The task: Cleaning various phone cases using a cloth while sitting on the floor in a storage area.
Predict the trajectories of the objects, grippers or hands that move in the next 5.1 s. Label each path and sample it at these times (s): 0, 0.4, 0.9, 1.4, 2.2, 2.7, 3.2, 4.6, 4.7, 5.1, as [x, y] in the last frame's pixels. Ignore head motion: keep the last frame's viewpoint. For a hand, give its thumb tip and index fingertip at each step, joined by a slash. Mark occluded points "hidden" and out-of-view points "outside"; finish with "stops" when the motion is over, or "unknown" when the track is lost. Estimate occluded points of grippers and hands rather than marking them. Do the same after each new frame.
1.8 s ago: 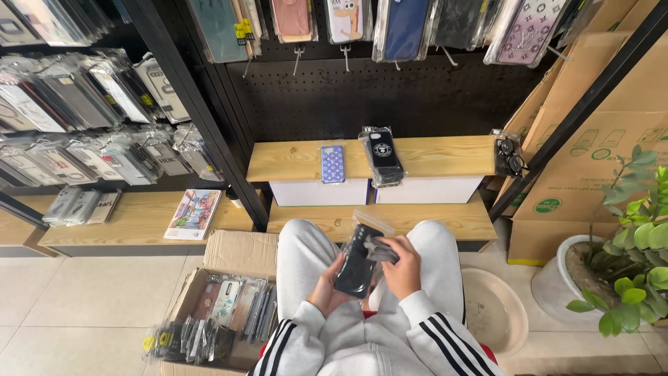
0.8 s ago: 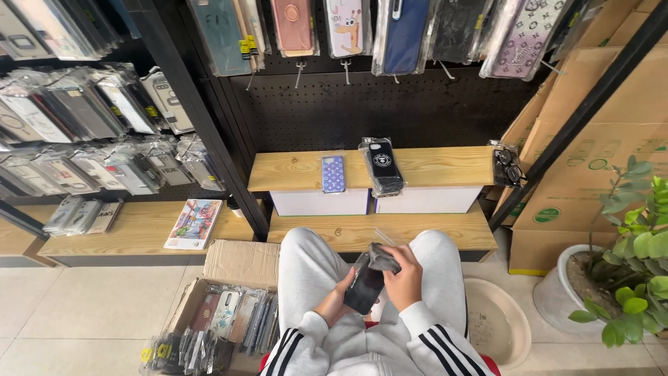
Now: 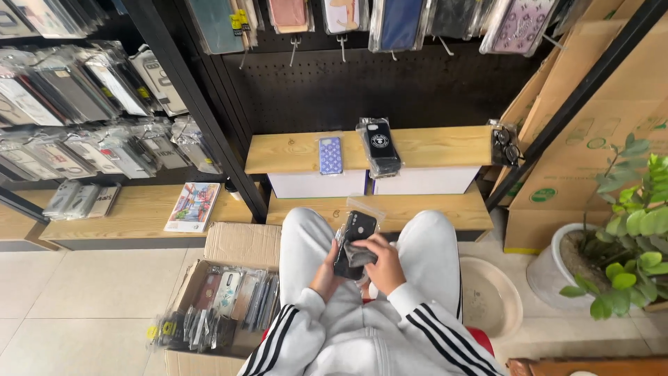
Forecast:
plain black phone case in clear bag: [355, 244] [353, 239] [343, 234] [353, 240] [366, 253] [366, 248] [356, 237] [353, 240] [345, 234] [359, 244]
gray cleaning cloth: [361, 255] [362, 259] [362, 261] [383, 243] [390, 239] [364, 256] [355, 269] [384, 242] [371, 250] [393, 235]
left hand: [333, 236]/[352, 242] [330, 234]/[352, 237] [320, 231]/[340, 234] [329, 233]/[347, 240] [351, 240]/[367, 247] [349, 240]/[361, 243] [333, 235]/[348, 231] [326, 231]/[349, 240] [320, 231]/[342, 234] [336, 234]/[355, 241]
right hand: [366, 259]/[352, 245] [370, 263]/[353, 252] [368, 262]/[352, 254] [382, 243]/[376, 231] [387, 239]/[386, 227] [366, 260]/[356, 248] [361, 273]/[346, 265] [382, 244]/[378, 231] [374, 254]/[364, 240] [392, 237]/[391, 224]

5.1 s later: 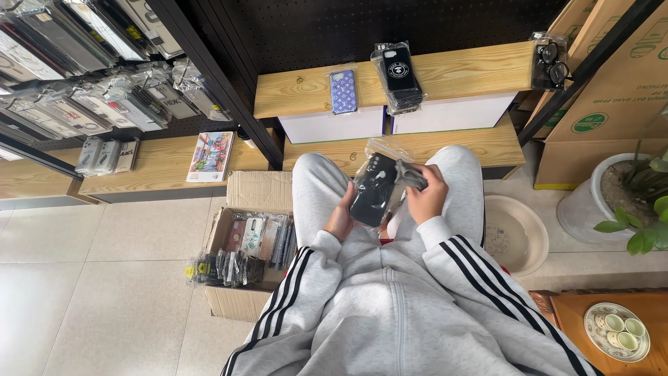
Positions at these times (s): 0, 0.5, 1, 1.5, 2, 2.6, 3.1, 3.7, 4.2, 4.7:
plain black phone case in clear bag: [374, 189] [378, 197] [380, 196] [376, 192] [370, 185] [372, 185] [377, 192] [377, 186] [379, 195] [362, 181]
gray cleaning cloth: [410, 178] [394, 188] [401, 182] [400, 183] [395, 187] [406, 180] [386, 190] [374, 203] [409, 176] [380, 201]
left hand: [350, 180]/[369, 187] [367, 187]/[382, 196] [365, 185]/[382, 196] [355, 184]/[374, 189] [344, 180]/[363, 184] [347, 180]/[364, 177] [360, 186]/[376, 190] [353, 185]/[372, 185] [358, 182]/[381, 186] [338, 177]/[356, 176]
right hand: [409, 180]/[408, 166] [392, 188]/[386, 177] [402, 182]/[397, 170] [400, 184]/[395, 171] [397, 189]/[389, 175] [404, 184]/[401, 170] [389, 193]/[379, 180] [381, 204]/[366, 194] [408, 178]/[406, 165] [385, 203]/[371, 193]

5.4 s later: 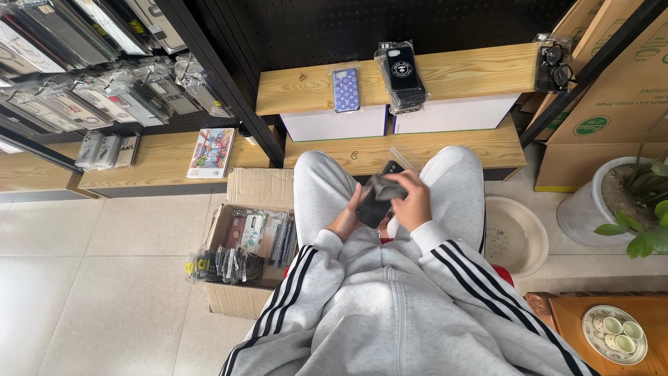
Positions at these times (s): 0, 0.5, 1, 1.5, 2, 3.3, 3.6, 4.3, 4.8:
plain black phone case in clear bag: [379, 195] [377, 183] [366, 175] [361, 173] [385, 192] [386, 196] [386, 194] [384, 196] [381, 187]
gray cleaning cloth: [387, 189] [371, 216] [397, 190] [385, 198] [412, 180] [383, 199] [383, 201] [399, 184] [383, 203]
left hand: [358, 182]/[379, 186] [353, 178]/[366, 183] [367, 191]/[353, 175] [371, 190]/[363, 177] [386, 214]/[382, 190] [381, 219]/[378, 194] [387, 220]/[374, 199] [382, 218]/[377, 192] [377, 220]/[368, 184]
right hand: [394, 194]/[384, 179] [371, 219]/[363, 214] [396, 189]/[392, 178] [390, 200]/[377, 188] [411, 181]/[408, 168] [392, 202]/[374, 189] [389, 204]/[372, 190] [401, 188]/[392, 174] [387, 205]/[372, 195]

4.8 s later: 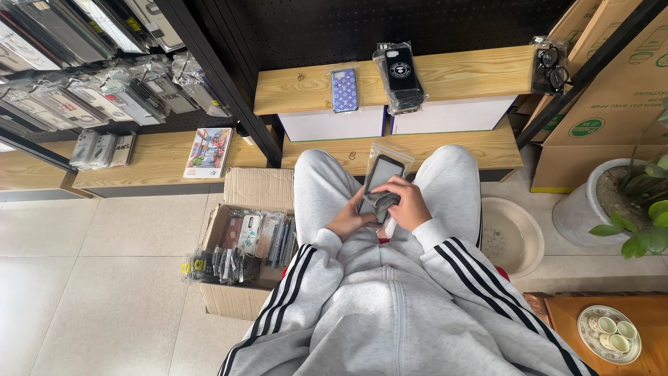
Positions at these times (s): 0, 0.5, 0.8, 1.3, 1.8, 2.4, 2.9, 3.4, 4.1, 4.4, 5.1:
plain black phone case in clear bag: [381, 186] [375, 180] [381, 189] [366, 175] [387, 195] [384, 195] [388, 196] [362, 172] [383, 195] [387, 198] [373, 180]
gray cleaning cloth: [383, 202] [385, 201] [401, 185] [382, 201] [412, 177] [393, 191] [416, 174] [384, 202] [401, 183] [410, 177] [394, 191]
left hand: [377, 219]/[368, 182] [376, 212]/[365, 176] [376, 219]/[371, 181] [368, 206]/[352, 174] [377, 225]/[375, 189] [377, 223]/[373, 190] [382, 229]/[381, 194] [363, 194]/[354, 171] [382, 188]/[381, 185] [383, 198]/[379, 195] [360, 177]/[367, 177]
right hand: [387, 203]/[372, 194] [387, 203]/[374, 194] [402, 187]/[393, 173] [388, 202]/[376, 194] [412, 181]/[407, 167] [397, 193]/[385, 181] [416, 177]/[412, 164] [385, 203]/[376, 195] [398, 187]/[392, 174] [408, 181]/[405, 167] [395, 195]/[387, 181]

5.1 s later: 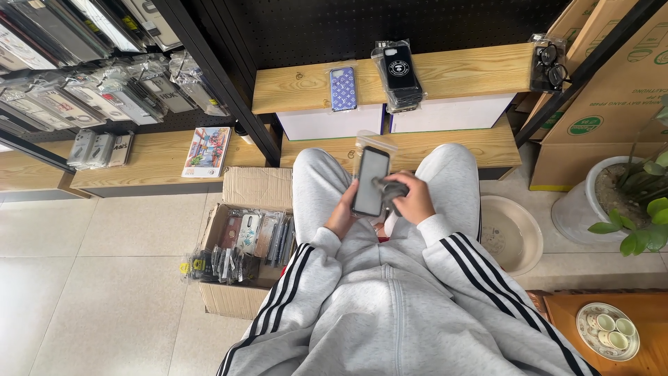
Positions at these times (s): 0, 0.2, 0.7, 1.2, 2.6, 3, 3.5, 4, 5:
plain black phone case in clear bag: [371, 181] [365, 176] [380, 193] [370, 180] [354, 73] [347, 85] stops
gray cleaning cloth: [391, 191] [383, 198] [400, 182] [388, 197] [404, 161] [397, 167] [394, 165] [391, 168] [387, 169]
left hand: [358, 177]/[364, 177] [349, 175]/[359, 177] [371, 181]/[375, 183] [355, 177]/[363, 176] [370, 77]/[355, 66] [401, 63]/[386, 74] [399, 58]/[397, 59] [397, 62]/[395, 64] [401, 60]/[402, 57]
right hand: [393, 195]/[384, 181] [384, 202]/[375, 193] [397, 186]/[390, 172] [384, 197]/[379, 185] [413, 152]/[405, 152] [406, 158]/[396, 158] [400, 156]/[391, 156] [395, 160]/[387, 160] [394, 162]/[387, 158]

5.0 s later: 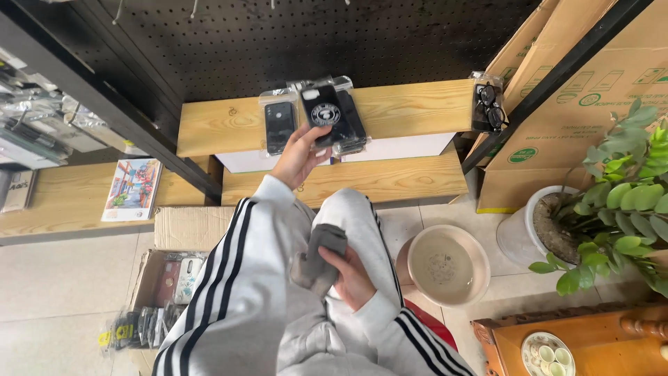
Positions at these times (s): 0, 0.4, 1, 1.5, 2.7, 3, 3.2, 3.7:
gray cleaning cloth: [318, 258] [337, 261] [322, 280] [333, 264] [343, 256] [335, 266] [338, 263] [338, 258]
black phone case with round white logo: [325, 115] [285, 218] [303, 245] [318, 252] [329, 253] stops
left hand: [324, 131]/[328, 124] [286, 239]/[285, 224] [273, 250]/[307, 258] [288, 256]/[320, 263] [295, 251]/[327, 256] [291, 254]/[325, 260] [293, 254]/[329, 264] [294, 250]/[329, 255]
right hand: [325, 252]/[318, 241] [332, 254]/[338, 242] [322, 283]/[311, 270] [333, 266]/[327, 253] [346, 265]/[338, 249] [336, 274]/[328, 258] [338, 268]/[335, 254] [341, 266]/[333, 254]

